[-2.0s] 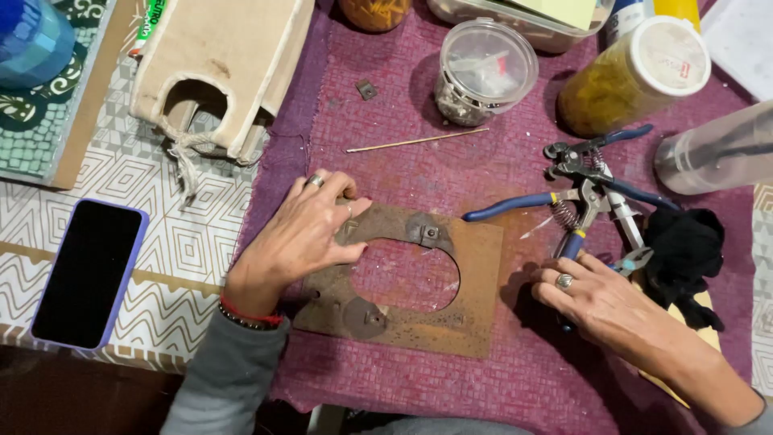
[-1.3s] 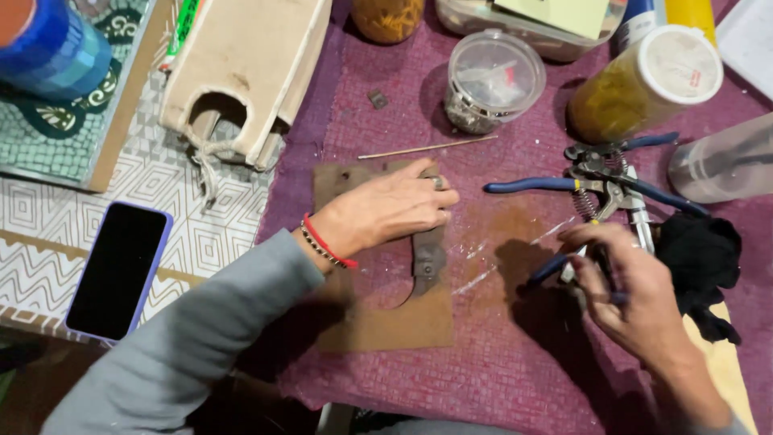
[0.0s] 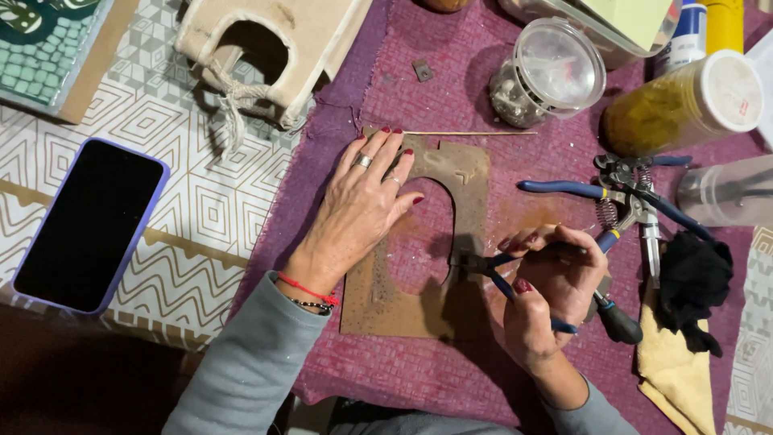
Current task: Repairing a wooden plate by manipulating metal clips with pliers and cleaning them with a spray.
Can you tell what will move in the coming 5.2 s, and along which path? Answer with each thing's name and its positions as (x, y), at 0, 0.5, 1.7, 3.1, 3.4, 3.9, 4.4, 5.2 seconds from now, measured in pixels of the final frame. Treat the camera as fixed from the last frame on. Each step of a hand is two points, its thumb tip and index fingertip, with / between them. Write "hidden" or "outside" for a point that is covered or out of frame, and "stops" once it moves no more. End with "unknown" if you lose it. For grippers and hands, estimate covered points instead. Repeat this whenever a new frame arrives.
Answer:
small blue-handled cutting pliers: (512, 273) (498, 269) (490, 277) (515, 272) (588, 275) (535, 282) (513, 274) (491, 270)
left hand: (418, 196)/(407, 153) (419, 197)/(404, 156) (412, 191)/(403, 138) (414, 194)/(404, 136) (412, 196)/(405, 140) (414, 198)/(404, 143) (418, 206)/(400, 145) (419, 206)/(396, 143)
right hand: (526, 286)/(562, 233) (494, 262)/(535, 246) (483, 284)/(528, 260) (506, 284)/(515, 273) (623, 286)/(659, 227) (549, 284)/(605, 252) (526, 277)/(573, 236) (501, 262)/(539, 255)

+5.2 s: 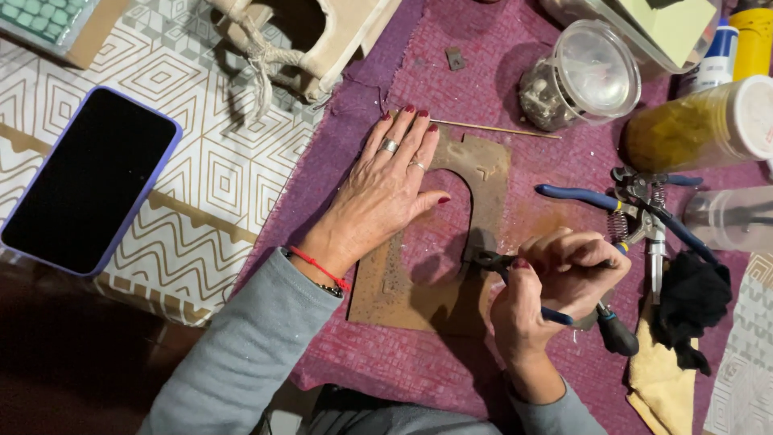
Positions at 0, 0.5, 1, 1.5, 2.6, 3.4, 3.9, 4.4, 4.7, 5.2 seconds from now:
brown wooden plate with oval cutout: (431, 230) (431, 230) (431, 230) (431, 230) (428, 243) (457, 262) stops
small blue-handled cutting pliers: (522, 272) (517, 274) (523, 280) (541, 275) (577, 286) (587, 274) (574, 265) stops
left hand: (444, 199)/(430, 130) (430, 182)/(430, 129) (419, 178)/(431, 128) (419, 179)/(430, 130) (433, 177)/(398, 144) (456, 217)/(434, 160) (444, 204)/(450, 176) (444, 203)/(448, 173) (442, 202)/(449, 176) (443, 202)/(448, 180)
right hand: (532, 265)/(576, 262) (530, 277)/(575, 263) (506, 289)/(556, 281) (547, 288)/(565, 280) (608, 292)/(651, 268) (617, 288)/(664, 254) (603, 272)/(651, 246) (580, 262)/(637, 254) (581, 243)/(630, 242) (582, 269)/(623, 250)

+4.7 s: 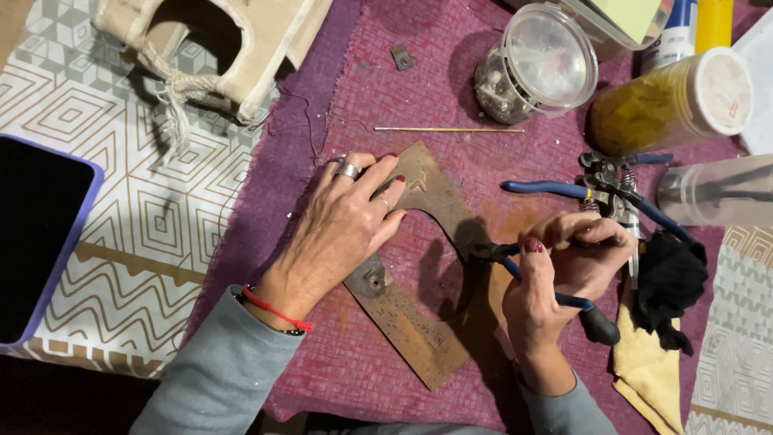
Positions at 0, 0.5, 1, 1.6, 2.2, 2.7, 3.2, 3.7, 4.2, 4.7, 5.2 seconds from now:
small blue-handled cutting pliers: (527, 263) (528, 270) (531, 272) (544, 269) (556, 281) (535, 262) (568, 250) (554, 260) (556, 260) (537, 236) (504, 213)
left hand: (396, 212)/(400, 185) (397, 212)/(399, 188) (398, 211)/(404, 181) (404, 221)/(400, 173) (516, 288)/(522, 270) (505, 271)/(529, 281) (499, 258)/(499, 250) (520, 282)/(515, 271) (398, 187)/(426, 160) (400, 214)/(429, 164) (369, 214)/(437, 189)
right hand: (537, 244)/(584, 239) (538, 273)/(576, 251) (533, 275)/(566, 252) (539, 275)/(569, 272) (522, 304)/(538, 281) (569, 335)/(580, 213) (541, 230)/(639, 210) (548, 247)/(599, 239) (614, 267)/(666, 246) (555, 247)/(571, 243) (508, 251)/(527, 219)

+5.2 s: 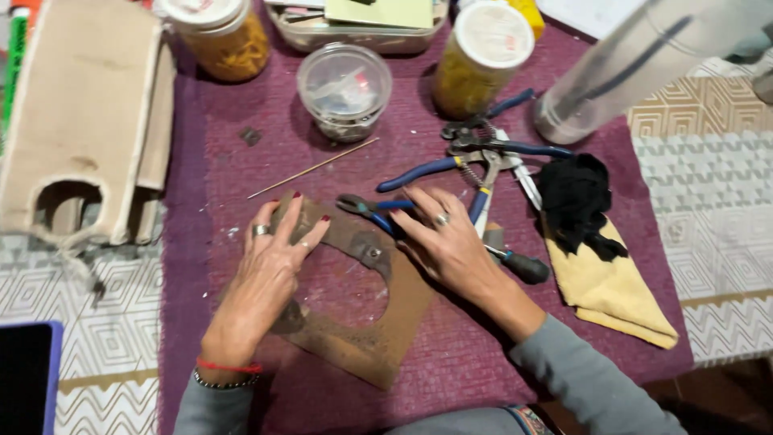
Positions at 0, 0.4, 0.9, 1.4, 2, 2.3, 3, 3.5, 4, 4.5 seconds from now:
brown wooden plate with oval cutout: (342, 288) (341, 293) (343, 305) (345, 311) stops
screwdriver with black and teal handle: (517, 262) (511, 259) (487, 267) (422, 263) (413, 266) (391, 271) (383, 257) (382, 267) (387, 259) (389, 253)
left hand: (282, 269)/(325, 224) (287, 261)/(316, 223) (311, 282)/(314, 221) (310, 274)/(310, 239) (314, 273)/(312, 237) (315, 273)/(313, 236) (318, 273)/(313, 238) (319, 268)/(315, 232) (312, 267)/(312, 234) (312, 268)/(311, 235)
right hand: (402, 244)/(393, 214) (511, 251)/(523, 221) (504, 288)/(498, 261) (432, 275)/(454, 256) (419, 285)/(447, 271) (397, 276)/(433, 266) (386, 266)/(418, 249) (391, 275)/(417, 258) (391, 267)/(419, 254) (394, 259)/(421, 252)

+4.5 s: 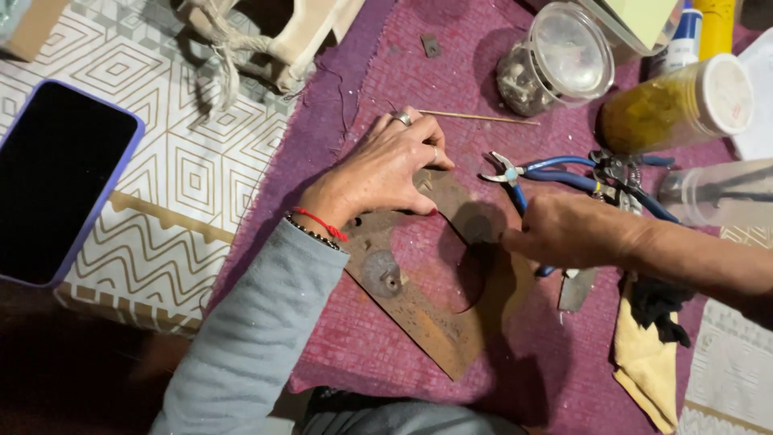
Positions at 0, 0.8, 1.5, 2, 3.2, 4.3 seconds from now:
brown wooden plate with oval cutout: (438, 262) (438, 262) (438, 262) (438, 262) (435, 255) (500, 256)
screwdriver with black and teal handle: (522, 231) (512, 239) (511, 242) (502, 246) (542, 317) (557, 334)
left hand: (427, 203)/(448, 170) (429, 209)/(441, 175) (429, 210)/(442, 179) (430, 208)/(443, 178) (455, 214)/(485, 188) (565, 220)/(599, 206)
right hand: (516, 237)/(544, 245) (500, 247)/(534, 259) (503, 245)/(539, 250) (518, 261)/(542, 269) (527, 314)/(530, 310) (525, 322)/(545, 331)

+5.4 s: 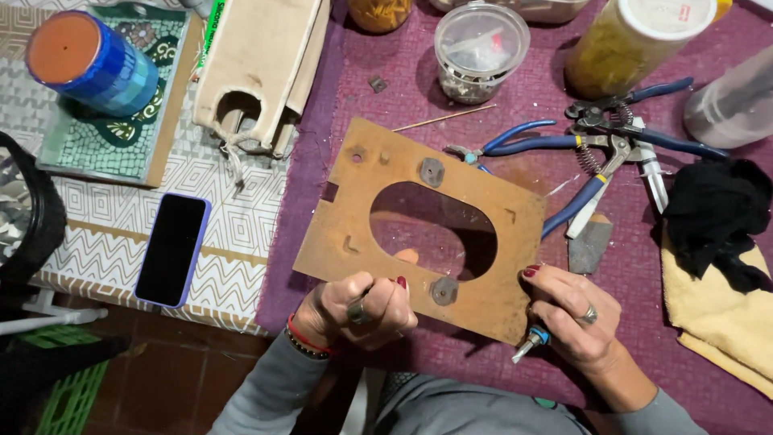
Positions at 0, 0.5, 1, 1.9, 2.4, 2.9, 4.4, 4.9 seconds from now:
brown wooden plate with oval cutout: (429, 231) (424, 246) (403, 246) (415, 242) stops
screwdriver with black and teal handle: (537, 337) (547, 340) (549, 290) (535, 301) (530, 303) (528, 305) (495, 306) (470, 305)
left hand: (403, 254)/(402, 292) (394, 274)/(397, 293) (382, 280)/(384, 295) (430, 329)/(426, 281) (423, 323)/(434, 281) (465, 352)/(439, 282) (435, 350)/(430, 296) (413, 312)/(397, 268)
right hand: (528, 300)/(536, 305) (529, 305)/(540, 312) (516, 278)/(532, 289) (507, 307)/(519, 308) (499, 302)/(515, 308) (502, 309)/(514, 311) (487, 321)/(489, 294) (468, 320)/(464, 298)

